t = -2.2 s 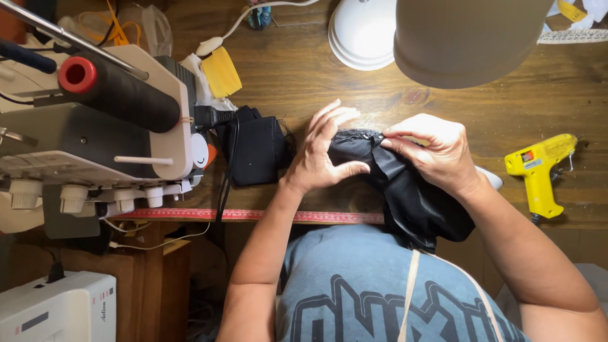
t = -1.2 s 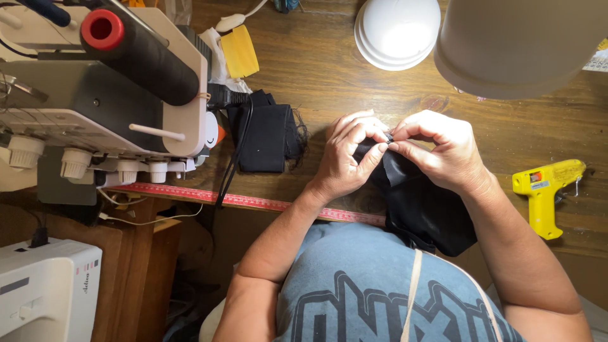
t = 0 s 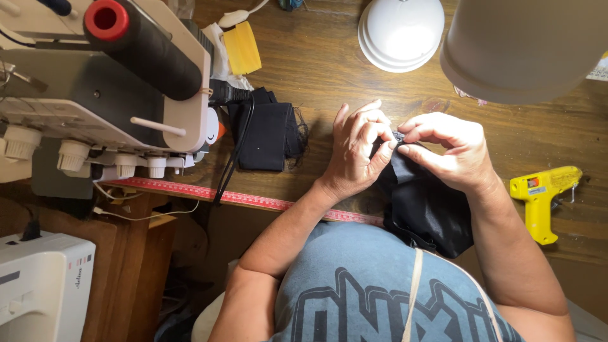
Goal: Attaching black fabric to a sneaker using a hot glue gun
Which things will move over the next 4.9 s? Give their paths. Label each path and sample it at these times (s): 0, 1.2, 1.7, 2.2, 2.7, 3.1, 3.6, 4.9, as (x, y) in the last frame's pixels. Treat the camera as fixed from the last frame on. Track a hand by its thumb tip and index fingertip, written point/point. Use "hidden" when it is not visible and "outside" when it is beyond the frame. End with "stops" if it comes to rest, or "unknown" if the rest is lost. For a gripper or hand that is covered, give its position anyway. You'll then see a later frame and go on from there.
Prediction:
left hand: (393, 140)/(385, 141) (390, 136)/(376, 117) (391, 136)/(385, 127) (378, 118)/(381, 114) (386, 125)/(387, 104) (385, 122)/(390, 107) (391, 123)/(397, 100) (423, 131)/(408, 115)
right hand: (400, 147)/(406, 141) (398, 138)/(411, 136) (399, 136)/(418, 138) (401, 127)/(406, 124) (409, 123)/(413, 127) (400, 122)/(408, 129) (405, 117)/(419, 125) (424, 149)/(432, 138)

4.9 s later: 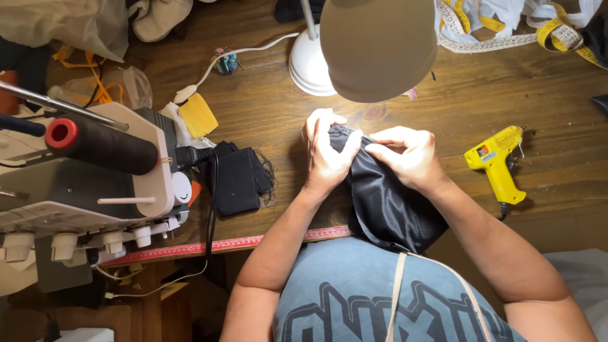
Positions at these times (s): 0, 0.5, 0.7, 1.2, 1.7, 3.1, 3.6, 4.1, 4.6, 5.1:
sneaker covered in black satin: (389, 190) (385, 198) (387, 195) (385, 198) (383, 200) (381, 201) (377, 198) (376, 195) (377, 197) (477, 249)
left hand: (360, 134)/(342, 126) (357, 135)/(341, 129) (355, 130)/(341, 123) (352, 125)/(344, 121) (350, 121)/(345, 120) (349, 117)/(352, 112) (352, 123)/(353, 128) (346, 114)/(355, 122) (308, 110)/(334, 115) (383, 161)/(395, 151)
right hand: (369, 149)/(372, 138) (374, 144)/(373, 146) (379, 138)/(382, 143) (377, 144)/(382, 148) (377, 145)/(382, 146) (377, 147)/(382, 147) (373, 145)/(378, 145) (406, 160)/(415, 154) (436, 238)/(421, 206) (480, 316)/(528, 250)

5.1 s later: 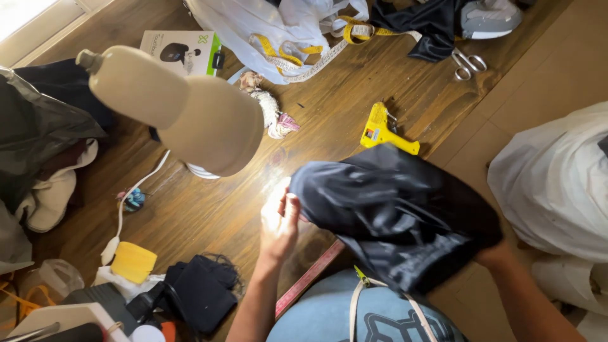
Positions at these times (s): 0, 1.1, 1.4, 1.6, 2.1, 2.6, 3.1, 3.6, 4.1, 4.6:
sneaker covered in black satin: (389, 214) outside outside (607, 38) (531, 15) (473, 21) hidden hidden hidden hidden
grey Fila sneaker: (489, 19) (453, 7) outside outside (306, 131) (243, 219) (246, 226) (242, 216) (244, 231) (244, 231)
rectangular black satin strip: hidden outside outside outside (340, 113) (256, 216) (266, 246) (254, 270) (305, 225) (307, 222)
large curved black fabric piece: (423, 27) (423, 27) (436, 4) outside (357, 141) (313, 189) (328, 190) (326, 194) (329, 173) (351, 63)
yellow hot glue gun: (383, 131) (383, 131) (383, 131) (383, 131) (383, 131) (383, 131) (402, 113) (411, 112) stops
left hand: (292, 195)/(299, 180) outside outside outside (327, 172)/(316, 168) (262, 246)/(254, 251) (303, 263)/(284, 258) (260, 335)/(241, 282) (317, 241)/(308, 229) (318, 233)/(305, 230)
right hand: (437, 259)/(429, 187) outside (599, 74)/outside (584, 66)/outside (539, 52)/(571, 20) (459, 109)/(480, 87) (404, 136)/(415, 110) (403, 155)/(413, 142) (346, 157)/(345, 158) (328, 165)/(302, 136)

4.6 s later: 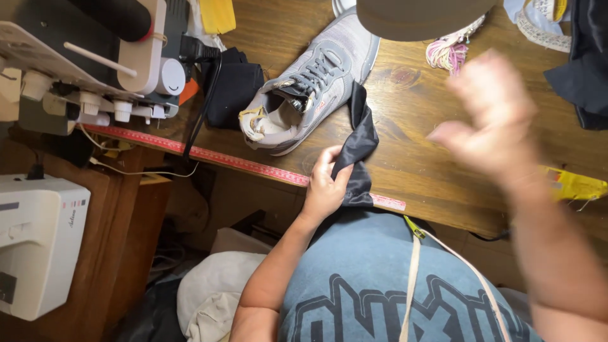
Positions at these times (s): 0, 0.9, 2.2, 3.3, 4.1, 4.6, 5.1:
grey Fila sneaker: (309, 90) (309, 90) (309, 90) (336, 251) (414, 222) (424, 212) (399, 210)
rectangular black satin strip: (357, 147) (424, 155) (398, 158) (471, 123) stops
left hand: (350, 164)/(345, 150) (355, 159)/(339, 127) (351, 185)/(339, 163) (375, 260)/(344, 244) (446, 175)/(444, 178) (433, 168)/(434, 178) (403, 162)/(391, 182)
right hand: (431, 133)/(452, 81) (485, 181)/(489, 170) (462, 150)/(470, 142) (360, 249)/(374, 197) (419, 255)/(431, 222) (541, 212)/(573, 216) outside

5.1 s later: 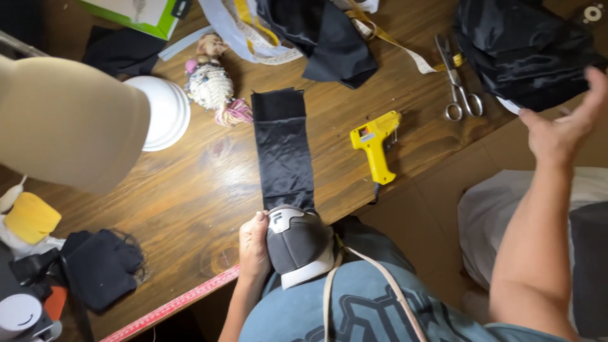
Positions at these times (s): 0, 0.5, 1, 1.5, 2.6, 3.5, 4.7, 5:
sneaker covered in black satin: (527, 52) (529, 53) (518, 40) hidden hidden hidden hidden hidden
grey Fila sneaker: (299, 242) (301, 240) (308, 241) (313, 233) (324, 223) stops
rectangular black satin strip: (283, 150) (283, 150) (283, 150) (287, 141) (247, 179) stops
yellow hot glue gun: (375, 141) (375, 141) (375, 141) (375, 141) (401, 206) (384, 225) (387, 229) (404, 220)
left hand: (262, 213)/(268, 233) (263, 212)/(271, 235) (272, 203)/(282, 215) (287, 172)/(270, 170) (298, 213)/(308, 222) stops
right hand: (524, 110)/(589, 72) (551, 64)/(578, 53) (539, 29)/(552, 21) unknown

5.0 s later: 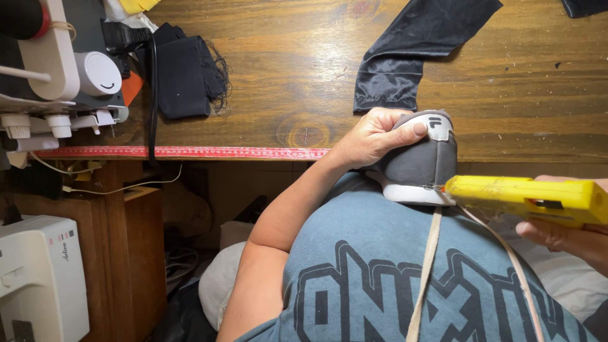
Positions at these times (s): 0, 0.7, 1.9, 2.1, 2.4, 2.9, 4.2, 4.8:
rectangular black satin strip: (418, 44) (418, 44) (418, 44) (418, 44) (418, 44) (418, 44) (344, 37) (413, 29)
yellow hot glue gun: (530, 196) (534, 203) (526, 193) (525, 192) (529, 198) (541, 204) (535, 92) (535, 92)
left hand: (422, 128)/(422, 143) (420, 133)/(428, 143) (420, 131)/(420, 146) (420, 132)/(418, 146) (419, 131)/(421, 145) (410, 124)/(405, 139) (372, 35)/(369, 40) (366, 31)/(374, 7)
right hand: (519, 226)/(527, 217) (521, 232)/(534, 229) (514, 225)/(547, 213) (511, 225)/(543, 214) (517, 227)/(535, 218) (523, 218)/(529, 213) (513, 108)/(549, 96) outside

